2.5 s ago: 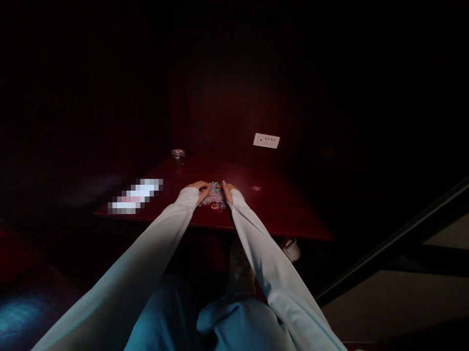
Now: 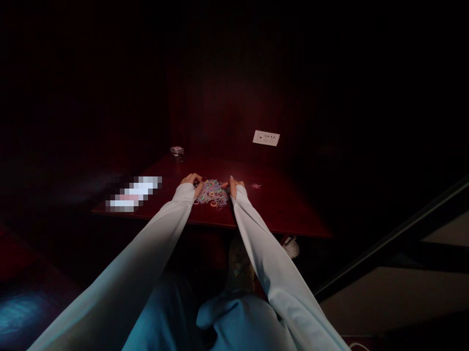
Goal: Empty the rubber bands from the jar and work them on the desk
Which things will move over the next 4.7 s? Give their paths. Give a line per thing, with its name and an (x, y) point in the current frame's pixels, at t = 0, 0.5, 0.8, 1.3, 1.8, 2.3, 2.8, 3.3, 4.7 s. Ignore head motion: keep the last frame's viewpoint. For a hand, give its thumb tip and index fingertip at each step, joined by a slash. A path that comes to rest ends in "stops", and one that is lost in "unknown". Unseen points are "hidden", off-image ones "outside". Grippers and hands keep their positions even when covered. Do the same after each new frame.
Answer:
left hand: (200, 184)/(201, 183) (211, 192)/(216, 184) (208, 189)/(211, 184) (208, 190)/(210, 185) (208, 189)/(212, 187) (193, 181)/(200, 181) (198, 182)/(202, 186) (206, 189)/(208, 188) (209, 193)/(211, 192)
right hand: (229, 173)/(219, 187) (220, 188)/(219, 185) (219, 191)/(216, 186) (220, 187)/(217, 185) (225, 186)/(220, 186) (225, 185)/(218, 193) (223, 187)/(217, 194) (223, 187)/(217, 190) (213, 195)/(214, 192)

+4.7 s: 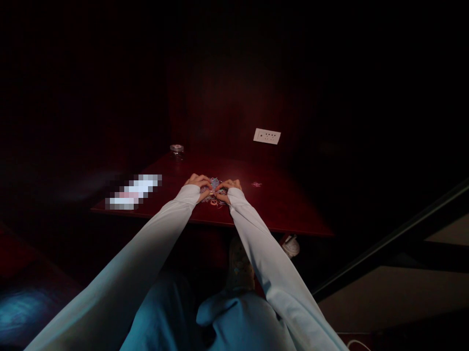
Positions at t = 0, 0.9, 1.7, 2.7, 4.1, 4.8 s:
small pink rubber band: (214, 189) (215, 187) (215, 186) (215, 187) (260, 183) (257, 184)
left hand: (209, 192)/(211, 191) (211, 188)/(211, 187) (212, 187)/(212, 188) (212, 188)/(211, 189) (204, 179)/(205, 180) (194, 172)/(200, 175)
right hand: (214, 194)/(214, 191) (216, 188)/(214, 188) (219, 188)/(216, 187) (216, 186)/(216, 189) (265, 180)/(264, 183) (271, 180)/(265, 183)

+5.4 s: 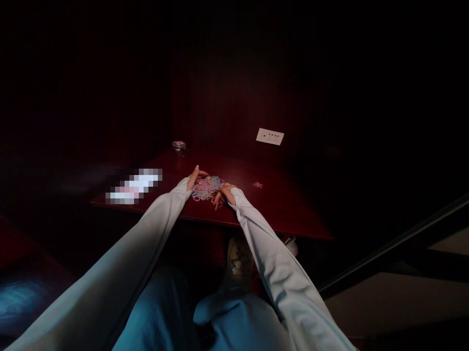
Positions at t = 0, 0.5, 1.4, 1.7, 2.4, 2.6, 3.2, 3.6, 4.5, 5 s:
left hand: (197, 160)/(209, 175) (198, 161)/(208, 177) (200, 164)/(206, 179) (201, 164)/(206, 180) (204, 168)/(206, 181) (203, 168)/(206, 181) (205, 168)/(207, 181) (204, 168)/(207, 182) (211, 182)/(211, 186) (209, 180)/(207, 185)
right hand: (217, 181)/(215, 202) (217, 184)/(212, 193) (202, 201)/(201, 193) (203, 198)/(203, 195) (208, 189)/(208, 191) (210, 188)/(210, 188) (208, 196)/(207, 193) (207, 194)/(208, 193) (214, 184)/(214, 186) (214, 184)/(215, 186)

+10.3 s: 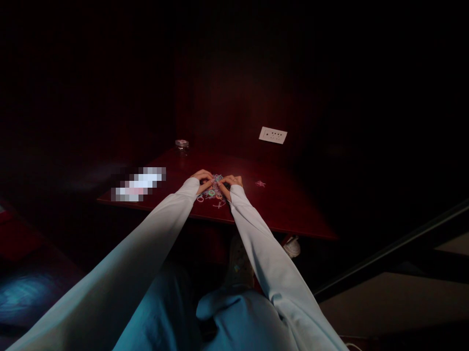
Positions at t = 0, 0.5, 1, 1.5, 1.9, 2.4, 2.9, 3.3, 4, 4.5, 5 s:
left hand: (215, 179)/(212, 183) (215, 179)/(212, 183) (215, 178)/(212, 182) (214, 178)/(211, 183) (213, 177)/(211, 182) (213, 177)/(211, 183) (213, 177)/(210, 183) (211, 177)/(209, 182) (207, 174)/(206, 179) (205, 173)/(205, 178) (202, 172)/(203, 177)
right hand: (216, 182)/(217, 185) (216, 182)/(217, 185) (217, 181)/(217, 184) (217, 181)/(217, 184) (218, 180)/(218, 183) (219, 180)/(219, 183) (220, 180)/(219, 183) (220, 179)/(220, 182) (223, 179)/(223, 182) (225, 177)/(225, 181) (228, 176)/(227, 181)

